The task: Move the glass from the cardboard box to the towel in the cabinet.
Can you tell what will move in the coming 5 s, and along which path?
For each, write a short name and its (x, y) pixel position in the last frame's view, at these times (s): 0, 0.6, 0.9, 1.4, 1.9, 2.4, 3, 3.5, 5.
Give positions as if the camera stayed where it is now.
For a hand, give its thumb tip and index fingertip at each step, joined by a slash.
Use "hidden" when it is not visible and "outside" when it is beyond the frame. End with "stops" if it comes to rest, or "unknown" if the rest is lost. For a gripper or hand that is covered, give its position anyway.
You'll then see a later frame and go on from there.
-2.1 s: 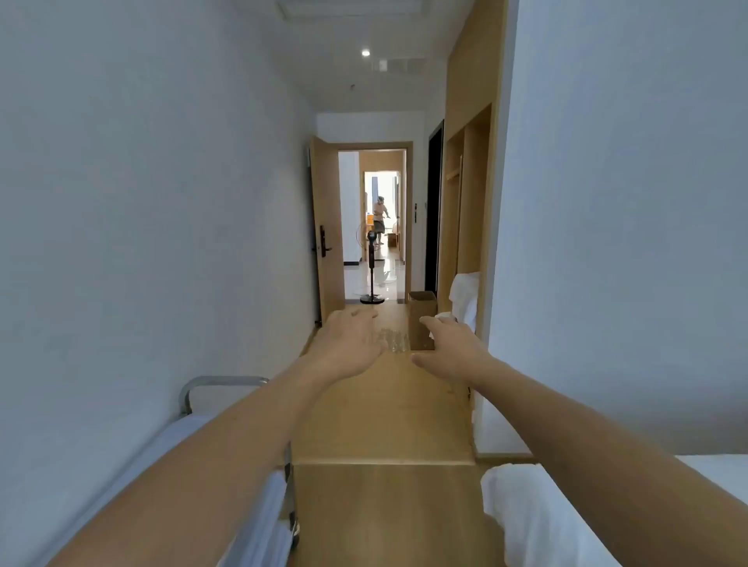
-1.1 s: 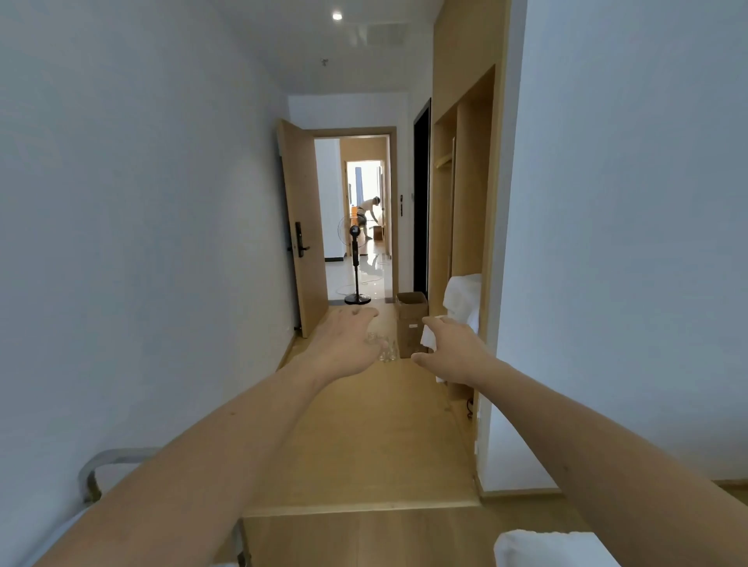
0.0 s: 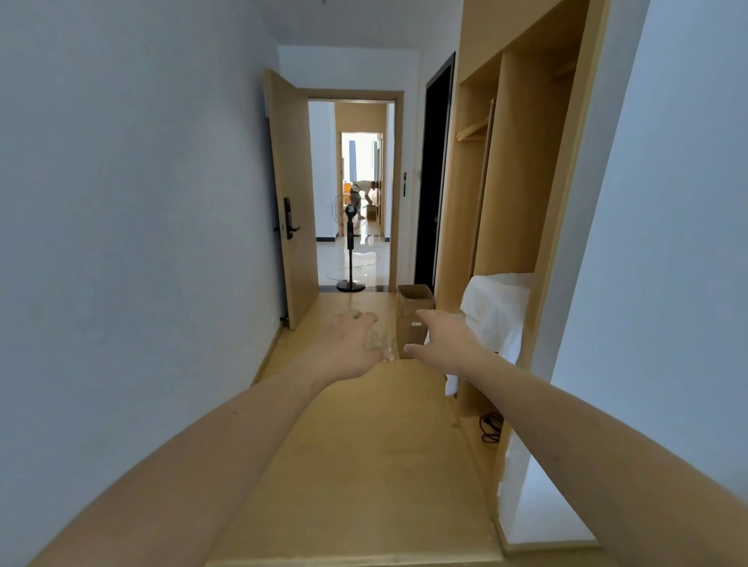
left hand: (384, 348)/(375, 314) (400, 296)/(390, 276) (396, 286)/(390, 269) (378, 261)/(376, 249) (366, 262)/(364, 254) (383, 246)/(379, 238) (399, 246)/(397, 239) (401, 240)/(401, 235) (440, 269)/(442, 268)
right hand: (404, 346)/(418, 309) (414, 299)/(422, 276) (411, 289)/(419, 271) (384, 266)/(390, 258) (376, 267)/(384, 258) (389, 246)/(396, 237) (404, 251)/(410, 245) (403, 247)/(410, 244) (443, 280)/(451, 284)

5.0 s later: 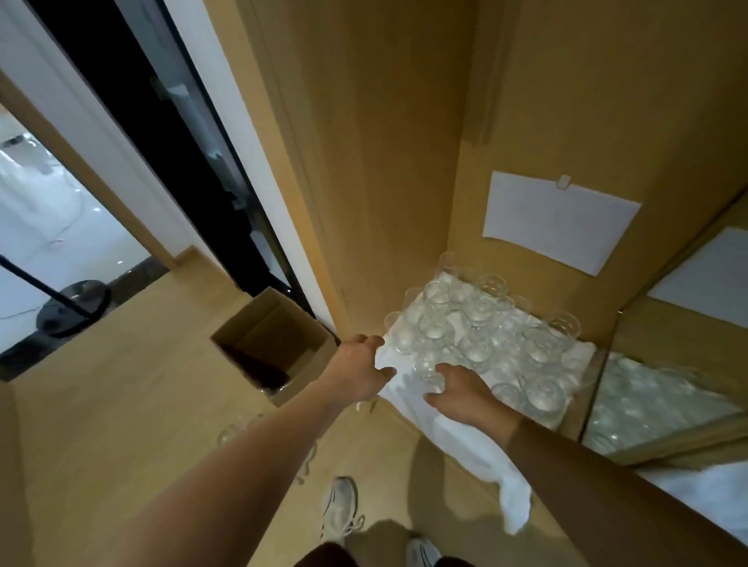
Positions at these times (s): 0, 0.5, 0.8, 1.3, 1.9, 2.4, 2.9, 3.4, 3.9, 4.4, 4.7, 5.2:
dimpled glass mug: (429, 361) (429, 361) (429, 361) (429, 361) (429, 361) (429, 361) (429, 361) (456, 367) (453, 365) (417, 344) (386, 289) (354, 227)
tall clear glass tumbler: hidden hidden hidden (471, 398) (471, 398) (471, 398) (467, 403) (465, 405) (472, 410) (473, 380) (455, 337) (424, 299)
left hand: (394, 364)/(378, 336) (405, 349)/(403, 326) (411, 367)/(413, 346) (419, 381)/(415, 364) (434, 389)/(423, 374) (432, 390)/(420, 375) (434, 385)/(423, 381) (443, 390)/(437, 394) (438, 392)/(436, 393) (402, 363)/(412, 365) (383, 296)/(381, 306) (347, 228)/(354, 248)
right hand: (422, 392)/(435, 370) (431, 376)/(457, 363) (436, 394)/(467, 388) (447, 404)/(477, 404) (459, 410)/(491, 397) (453, 409)/(482, 394) (453, 415)/(481, 404) (449, 412)/(479, 405) (453, 416)/(486, 412) (443, 381)/(491, 384) (431, 331)/(489, 335) (400, 267)/(483, 284)

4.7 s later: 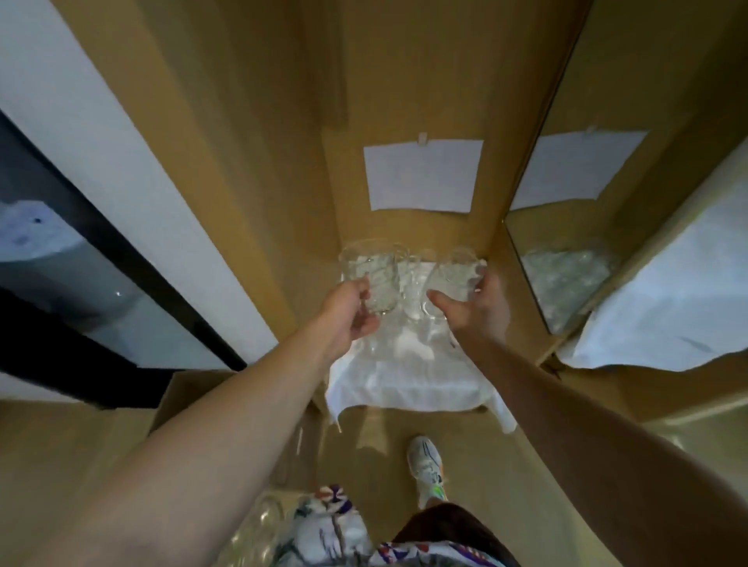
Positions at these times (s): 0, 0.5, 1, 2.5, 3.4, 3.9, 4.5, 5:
dimpled glass mug: (372, 277) (358, 215) (521, 198) outside (747, 163) (735, 156) (725, 160) (706, 123)
tall clear glass tumbler: (451, 284) (486, 236) (730, 233) outside outside outside outside outside
left hand: (364, 289)/(370, 296) (341, 224)/(358, 239) (499, 206)/(505, 228) outside (726, 178)/(737, 185) (723, 183)/(737, 187) outside/(674, 174) (735, 140)/(671, 133)
right hand: (430, 291)/(469, 270) (462, 214)/(512, 204) (717, 186)/outside outside outside outside (739, 203)/outside outside/(743, 135)

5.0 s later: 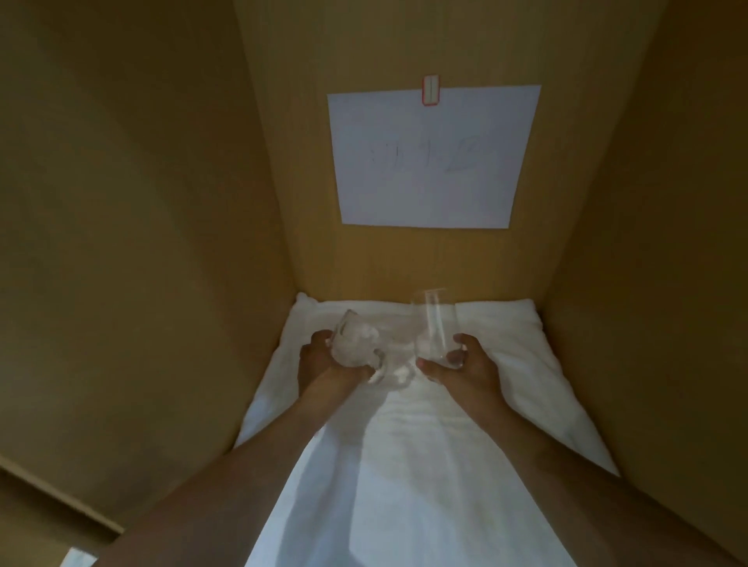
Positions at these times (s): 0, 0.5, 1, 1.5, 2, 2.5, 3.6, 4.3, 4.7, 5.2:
dimpled glass mug: (356, 341) (348, 317) (330, 308) (330, 311) (325, 309) (327, 308) (321, 306) stops
tall clear glass tumbler: (436, 331) (445, 307) (403, 291) (372, 295) stops
left hand: (380, 365)/(345, 341) (356, 342)/(338, 293) (338, 319)/(336, 288) (352, 312)/(339, 279) (343, 302)/(329, 284) (348, 298)/(327, 269) (356, 384)/(330, 326) (324, 513)/(303, 442) outside/(215, 553) outside
right hand: (417, 360)/(448, 341) (410, 319)/(441, 286) (383, 310)/(398, 263) (364, 303)/(377, 260) (357, 300)/(370, 259) (355, 300)/(368, 257) (375, 392)/(397, 330) (345, 518)/(375, 438) outside/(289, 529) outside

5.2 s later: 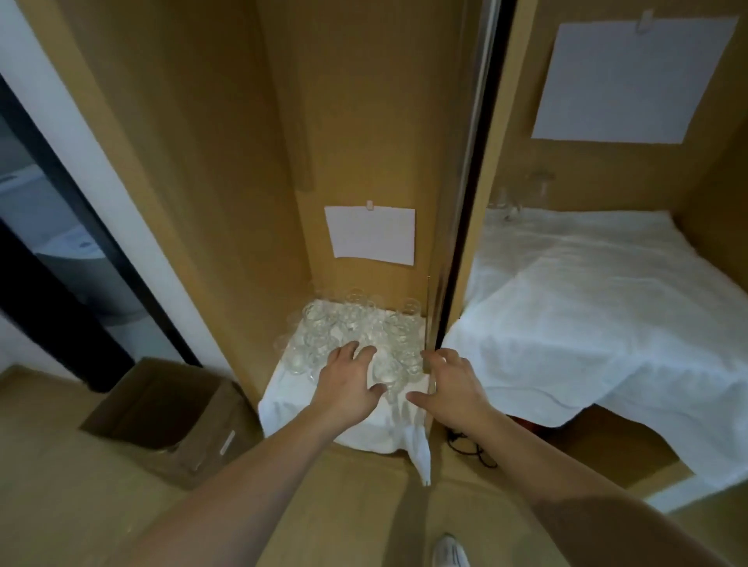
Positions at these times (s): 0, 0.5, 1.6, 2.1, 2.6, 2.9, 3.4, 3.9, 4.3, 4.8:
tall clear glass tumbler: (320, 367) (320, 367) (320, 367) (320, 367) (316, 373) (325, 377) (335, 369) (332, 283) (305, 199) (249, 165)
dimpled glass mug with red label: hidden (390, 363) (390, 363) (390, 363) (390, 363) (386, 369) (372, 362) (363, 274) (348, 200) (313, 173)
left hand: (384, 382)/(371, 344) (306, 376)/(290, 351) (309, 362)/(296, 344) (318, 367)/(300, 347) (321, 372)/(315, 352) (329, 375)/(325, 355) (337, 367)/(332, 347) (339, 282)/(326, 268) (315, 187)/(292, 174) (256, 119)/(228, 117)
right hand: (407, 392)/(423, 351) (330, 378)/(346, 347) (331, 370)/(348, 362) (346, 382)/(366, 379) (372, 390)/(392, 391) (374, 390)/(388, 395) (367, 383)/(370, 387) (355, 289)/(361, 291) (342, 200)/(343, 210) (319, 171)/(321, 189)

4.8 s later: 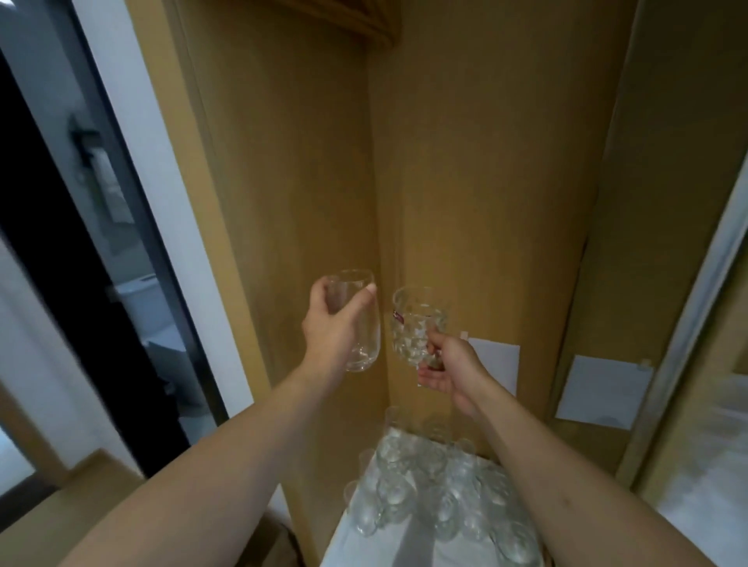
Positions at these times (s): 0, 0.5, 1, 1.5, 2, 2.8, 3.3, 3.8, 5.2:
tall clear glass tumbler: (354, 320) (310, 360) (317, 535) outside outside outside outside outside (745, 422)
dimpled glass mug with red label: (418, 325) (405, 353) (456, 505) outside outside outside outside outside outside
left hand: (372, 286)/(341, 275) (318, 302)/(309, 304) (332, 485)/(333, 438) outside/(537, 544) unknown
right hand: (428, 327)/(429, 349) (418, 359)/(416, 386) (482, 546)/(459, 552) outside outside outside outside outside outside

